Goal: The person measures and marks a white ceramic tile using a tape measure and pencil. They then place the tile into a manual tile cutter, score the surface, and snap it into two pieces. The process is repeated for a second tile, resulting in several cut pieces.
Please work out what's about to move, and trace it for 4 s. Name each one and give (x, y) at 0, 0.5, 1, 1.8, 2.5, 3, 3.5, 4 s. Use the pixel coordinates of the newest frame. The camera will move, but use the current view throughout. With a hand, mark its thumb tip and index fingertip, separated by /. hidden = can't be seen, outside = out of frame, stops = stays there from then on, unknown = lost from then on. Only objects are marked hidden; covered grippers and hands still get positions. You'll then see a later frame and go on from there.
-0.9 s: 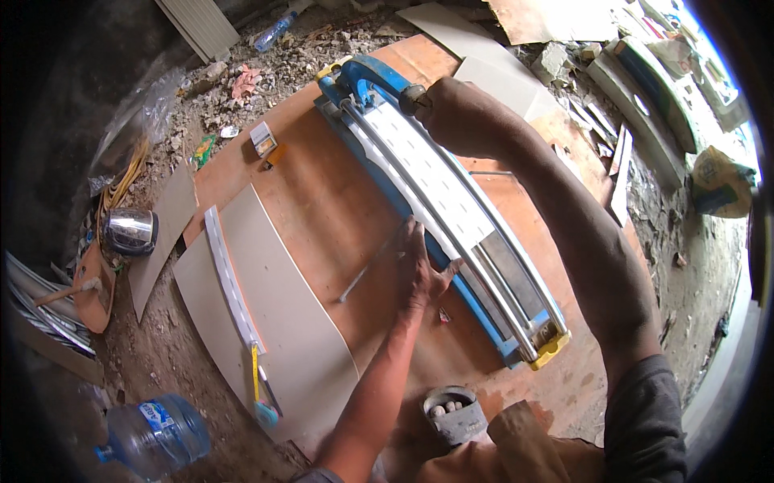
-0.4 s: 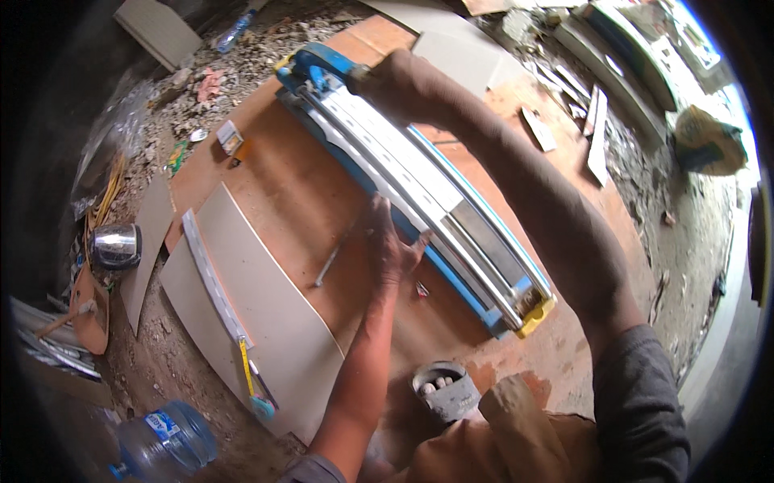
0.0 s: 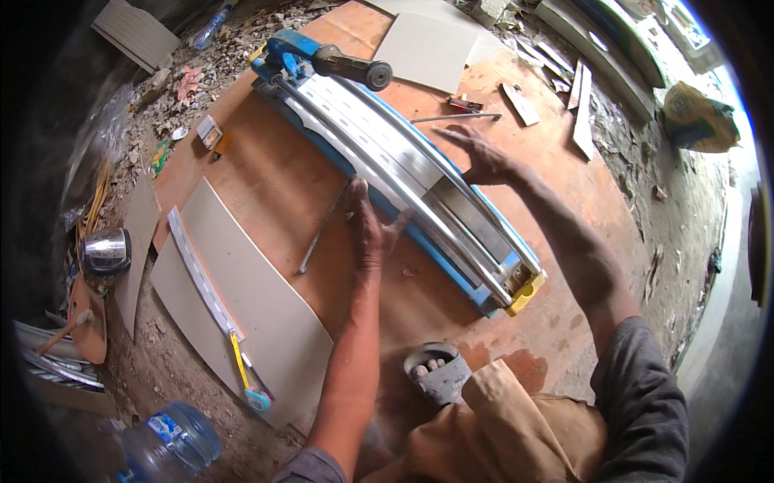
white ceramic tile strip: (376, 133) (390, 121) (389, 111) (266, 199) (181, 285) (226, 269) (213, 273) (209, 274)
white ceramic tile strip: (345, 149) (345, 149) (345, 149) (345, 149) (345, 149) (345, 149) (327, 159) (416, 285)
left hand: (413, 211)/(361, 180) (415, 212)/(362, 185) (405, 216)/(363, 191) (457, 188)/(425, 134) (170, 273)/(167, 271) (220, 260)/(213, 270) (212, 271)/(201, 282) (211, 276)/(193, 279)
right hand: (452, 177)/(435, 131) (455, 159)/(449, 124) (438, 154)/(445, 144) (586, 195)/(592, 186) (316, 265)/(318, 231) (403, 174)/(402, 149) (371, 214)/(370, 184) (510, 337)/(493, 304)

